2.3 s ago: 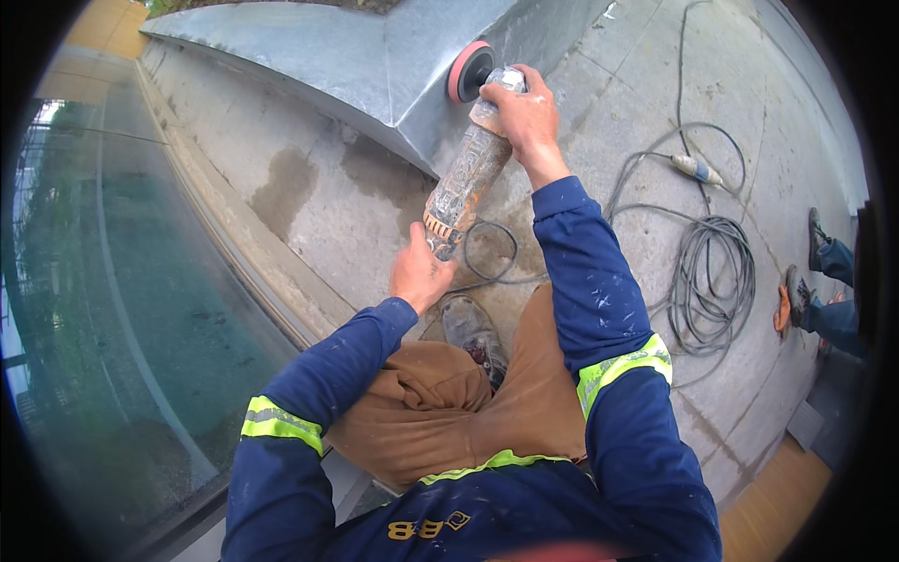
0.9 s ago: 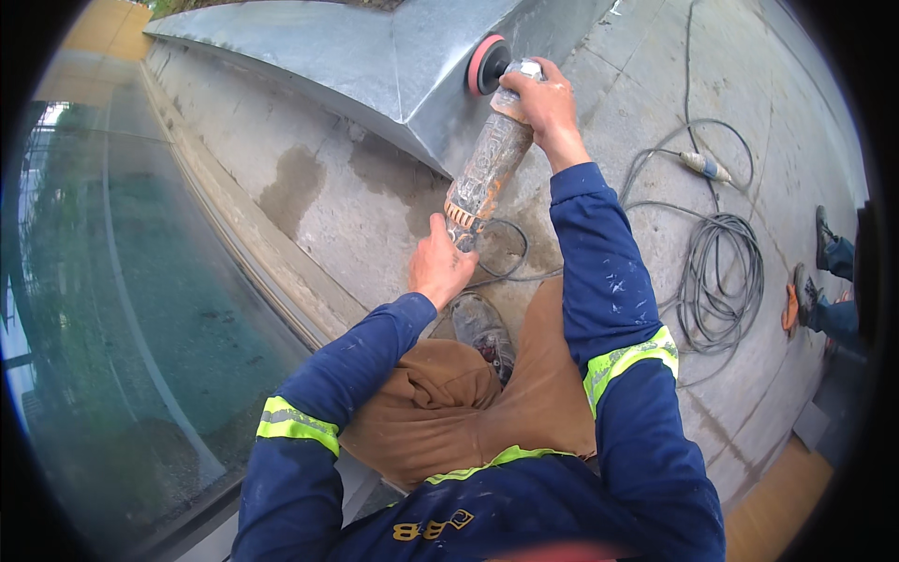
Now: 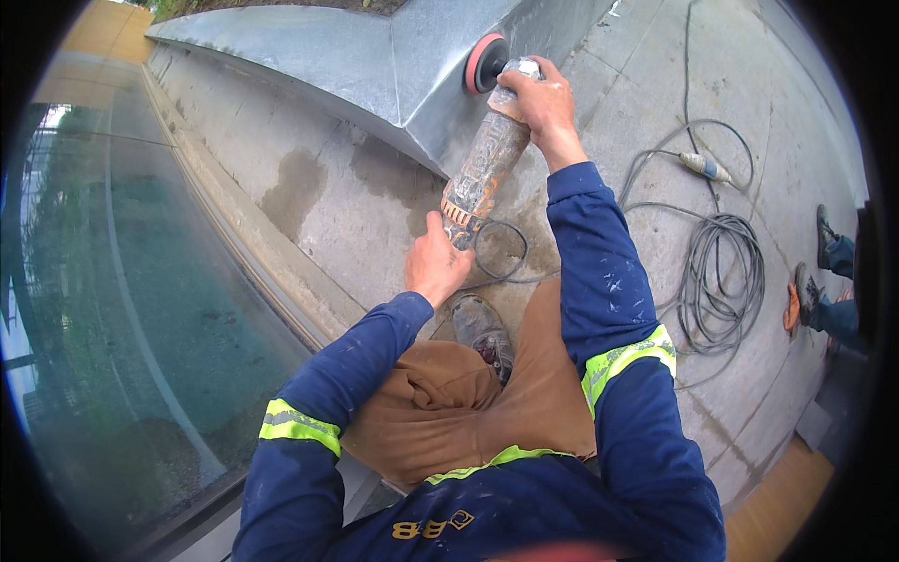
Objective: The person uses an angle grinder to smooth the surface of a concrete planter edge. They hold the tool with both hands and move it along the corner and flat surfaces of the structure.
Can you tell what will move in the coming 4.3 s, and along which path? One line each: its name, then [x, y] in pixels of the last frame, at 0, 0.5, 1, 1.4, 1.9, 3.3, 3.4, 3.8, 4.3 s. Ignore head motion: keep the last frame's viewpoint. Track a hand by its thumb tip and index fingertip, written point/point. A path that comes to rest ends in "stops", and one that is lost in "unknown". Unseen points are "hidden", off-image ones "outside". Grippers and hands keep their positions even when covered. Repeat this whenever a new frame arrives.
angle grinder with red pad: [486, 163] [488, 165] [488, 157] [518, 119] [507, 132] [500, 142] [499, 134] [518, 109] [489, 149]
left hand: [465, 246]/[440, 226] [465, 247]/[442, 225] [462, 245]/[438, 222] [488, 213]/[463, 188] [483, 222]/[458, 199] [475, 223]/[452, 201] [474, 217]/[451, 194] [481, 195]/[460, 168] [468, 232]/[445, 211]
right hand: [504, 75]/[523, 60] [505, 73]/[526, 60] [507, 71]/[526, 59] [538, 35]/[550, 23] [525, 50]/[538, 36] [519, 59]/[532, 45] [520, 50]/[534, 35] [542, 36]/[553, 25] [512, 65]/[528, 49]

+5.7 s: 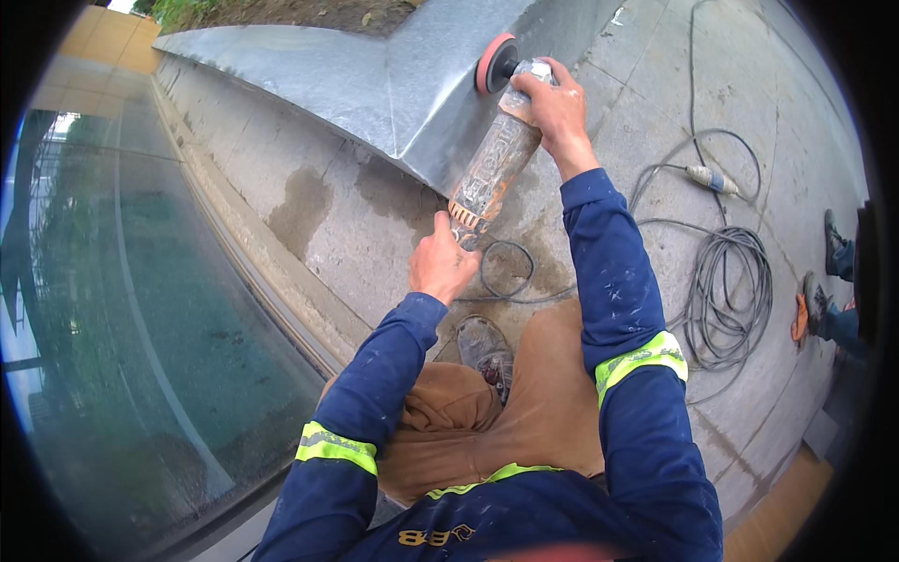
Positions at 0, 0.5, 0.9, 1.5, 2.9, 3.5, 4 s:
angle grinder with red pad: [496, 166] [499, 170] [492, 165] [494, 175] [506, 208] [535, 211] [542, 205]
left hand: [469, 250]/[447, 225] [474, 253]/[452, 233] [475, 249]/[450, 228] [473, 253]/[451, 233] [477, 293]/[453, 262] [482, 45]/[469, 41] [445, 4]/[434, 5]
right hand: [517, 78]/[533, 63] [521, 88]/[535, 73] [510, 76]/[528, 55] [514, 91]/[529, 75] [543, 122]/[555, 103] [604, 140]/[602, 125] [621, 141]/[615, 132]

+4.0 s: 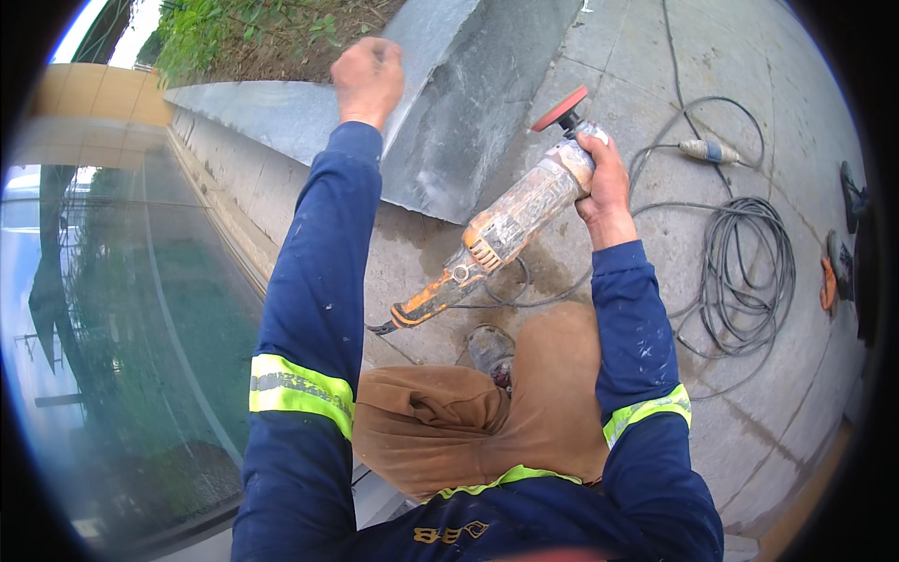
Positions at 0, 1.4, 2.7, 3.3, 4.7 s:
angle grinder with red pad: [520, 212] [473, 204] [455, 194] [458, 200] [452, 206]
left hand: [385, 47]/[380, 48] [446, 304]/[425, 258] [442, 298]/[421, 267] [443, 300]/[421, 271] [437, 306]/[417, 278]
right hand: [585, 134]/[580, 126] [497, 119]/[518, 96] [463, 112]/[484, 89] [466, 120]/[482, 98] [463, 126]/[479, 105]

